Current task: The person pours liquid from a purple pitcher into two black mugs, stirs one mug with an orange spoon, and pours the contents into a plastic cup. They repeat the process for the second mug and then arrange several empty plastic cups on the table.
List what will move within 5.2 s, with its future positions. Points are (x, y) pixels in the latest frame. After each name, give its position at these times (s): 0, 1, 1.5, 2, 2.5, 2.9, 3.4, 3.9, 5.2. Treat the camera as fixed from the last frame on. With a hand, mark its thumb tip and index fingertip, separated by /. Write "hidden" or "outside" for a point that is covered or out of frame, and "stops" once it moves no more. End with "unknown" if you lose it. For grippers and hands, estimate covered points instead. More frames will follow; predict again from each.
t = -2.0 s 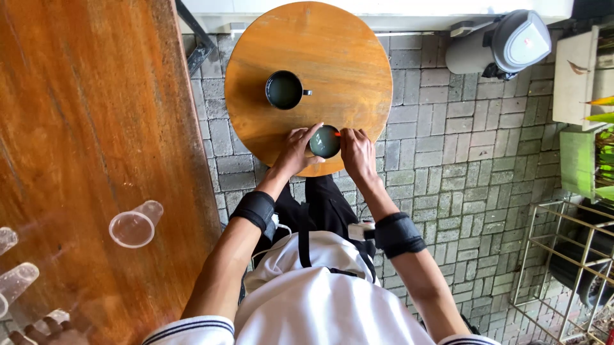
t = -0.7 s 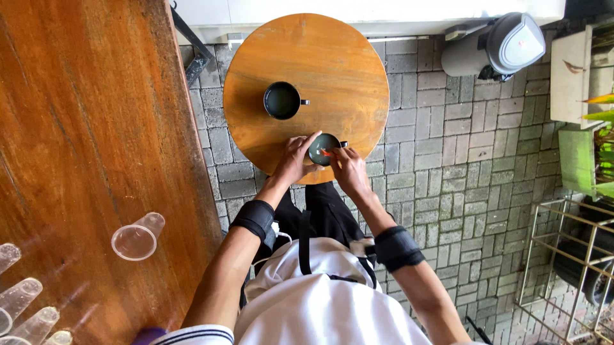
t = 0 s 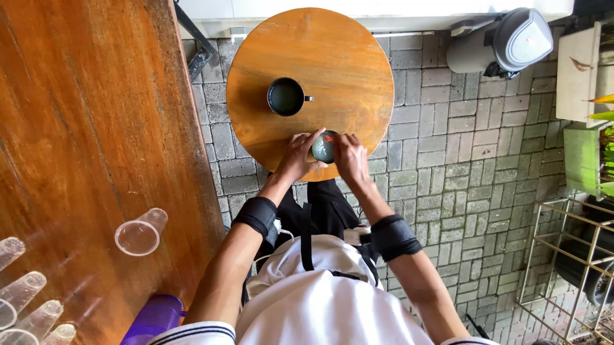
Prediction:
orange spoon: (330, 139) (328, 142) (329, 140) (329, 140) (327, 142) (325, 149) (325, 149) (326, 150) (332, 155)
right hand: (334, 142)/(335, 139) (334, 145)/(333, 141) (335, 144)/(334, 140) (335, 145)/(334, 139) (333, 144)/(333, 138) (331, 152)/(330, 147) (332, 152)/(331, 147) (333, 154)/(332, 150) (344, 167)/(348, 165)

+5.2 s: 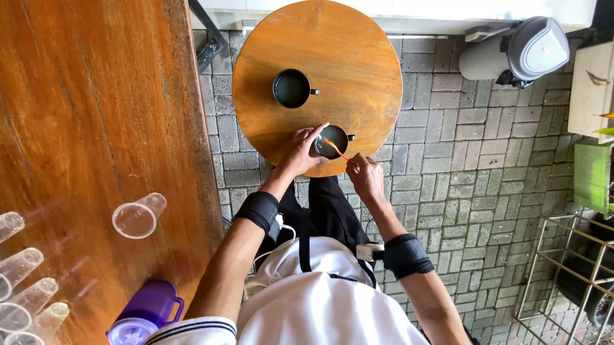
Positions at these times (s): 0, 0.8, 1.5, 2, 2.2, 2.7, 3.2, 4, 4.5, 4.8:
black mug: (331, 142) (330, 142) (330, 141) (326, 141) (331, 143) (325, 139) (316, 145) (210, 237) (171, 278) (166, 270)
orange spoon: (338, 150) (340, 150) (294, 100) (328, 153) stops
left hand: (327, 162)/(327, 122) (327, 161)/(325, 122) (328, 160)/(323, 121) (326, 160)/(320, 121) (329, 162)/(323, 122) (313, 139)/(305, 131) (296, 154)/(293, 136) (174, 271)/(188, 228) (136, 319)/(169, 282) (134, 301)/(171, 274)
right hand: (349, 164)/(353, 162) (353, 164)/(358, 164) (312, 94)/(316, 92) (347, 108)/(347, 105) (357, 136)/(353, 130) (347, 140)/(345, 142) (343, 146)/(341, 149) (240, 229)/(247, 225) (198, 264)/(208, 255) (189, 258)/(198, 248)

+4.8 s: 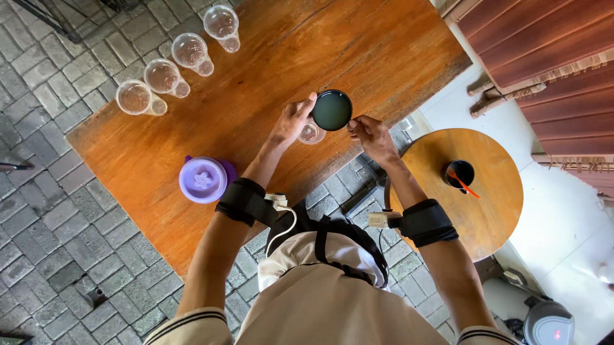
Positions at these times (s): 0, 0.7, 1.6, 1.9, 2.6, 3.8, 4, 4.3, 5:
black mug: (331, 110) (327, 103) (332, 101) (332, 99) (334, 98) (334, 95) stops
left hand: (314, 95)/(314, 117) (309, 90)/(316, 99) (313, 89)/(315, 85) (314, 89)/(315, 84) (314, 88)/(316, 83) (313, 88)/(315, 81) (313, 88)/(315, 81) (313, 88)/(315, 80) (311, 87)/(313, 76)
right hand: (353, 122)/(351, 128) (349, 116)/(348, 118) (354, 112)/(351, 114) (352, 112)/(351, 114) (354, 111)/(353, 112) (354, 110)/(355, 109) (353, 109)/(354, 108) (354, 107)/(355, 106) (353, 105)/(354, 102)

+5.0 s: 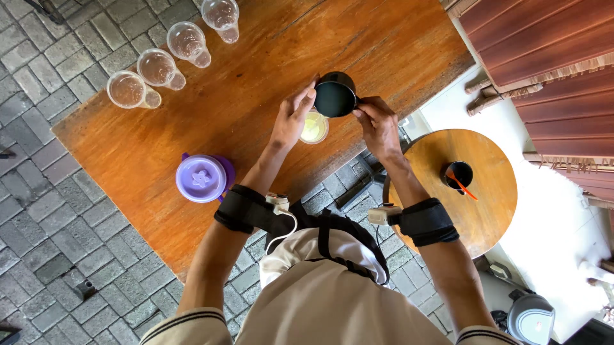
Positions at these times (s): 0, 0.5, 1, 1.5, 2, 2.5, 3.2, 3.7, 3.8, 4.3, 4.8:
black mug: (336, 94) (334, 91) (338, 89) (341, 87) (340, 86) (338, 84) (330, 116) (358, 94) (369, 87) (383, 52) (387, 54)
left hand: (313, 91)/(314, 78) (312, 89)/(314, 74) (314, 88)/(317, 72) (317, 89)/(320, 71) (316, 91)/(320, 72) (308, 93)/(317, 72) (303, 113)/(311, 106) (329, 103)/(327, 98) (342, 97)/(339, 91) (369, 64)/(356, 63) (375, 69)/(361, 67)
right hand: (355, 111)/(356, 107) (354, 108)/(356, 103) (357, 108)/(358, 102) (359, 108)/(361, 102) (359, 108)/(361, 102) (358, 107)/(360, 100) (348, 128)/(349, 120) (373, 100)/(370, 94) (383, 90)/(383, 84) (389, 74)/(400, 57) (389, 77)/(401, 61)

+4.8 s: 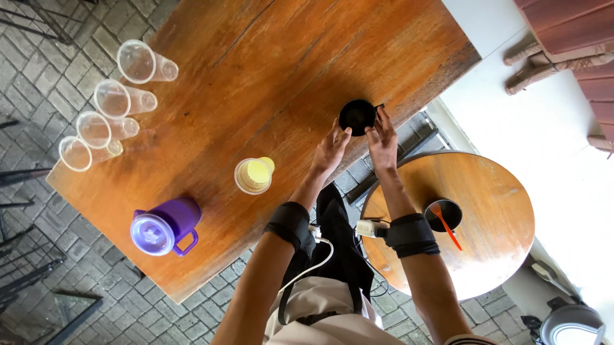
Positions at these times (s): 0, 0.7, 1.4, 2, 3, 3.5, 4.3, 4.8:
black mug: (358, 117) (391, 113) stops
clear plastic cup: (255, 174) (255, 174) (233, 173) (166, 192) (148, 232) (158, 292) stops
purple lidded pitcher: (165, 227) (165, 227) (165, 227) (165, 227) (165, 227) (165, 227) (223, 192) (294, 212)
left hand: (348, 128)/(337, 118) (189, 197)/(190, 184) (163, 217)/(175, 198) (35, 301)/(69, 243) (117, 252)/(129, 236) (102, 259)/(102, 248) (168, 238)/(161, 224) (261, 266)/(259, 242)
right hand: (369, 130)/(381, 107) (245, 183)/(242, 166) (204, 205)/(201, 184) (135, 248)/(120, 212) (151, 235)/(146, 212) (142, 238)/(133, 226) (198, 222)/(201, 197) (309, 265)/(308, 237)

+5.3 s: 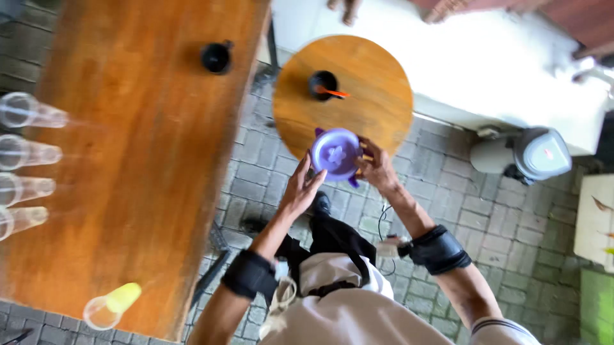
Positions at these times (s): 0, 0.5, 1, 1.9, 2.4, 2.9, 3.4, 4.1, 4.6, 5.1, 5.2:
black mug: (216, 58) (216, 58) (216, 58) (216, 58) (216, 58) (234, 115) (303, 156) (318, 166) stops
orange spoon: (332, 93) (332, 93) (332, 93) (332, 93) (332, 93) (332, 93) (332, 93) (332, 93) (332, 93) (332, 93) (319, 108)
purple lidded pitcher: (337, 155) (404, 97) (397, 100) (379, 130) stops
left hand: (324, 173)/(308, 152) (385, 107)/(366, 98) (380, 109)/(365, 101) (208, 118)/(212, 113) (184, 82)/(186, 84) (208, 114)/(215, 112) (290, 156)/(286, 151) (310, 164)/(300, 158) (290, 147)/(285, 142) (292, 121)/(284, 109) (293, 121)/(285, 109)
right hand: (356, 159)/(354, 138) (413, 107)/(416, 91) (408, 109)/(410, 95) (316, 130)/(309, 117) (224, 69)/(239, 71) (246, 109)/(251, 108) (317, 159)/(318, 149) (330, 178)/(333, 161) (335, 168)/(335, 159) (322, 117)/(333, 113) (326, 117)/(336, 112)

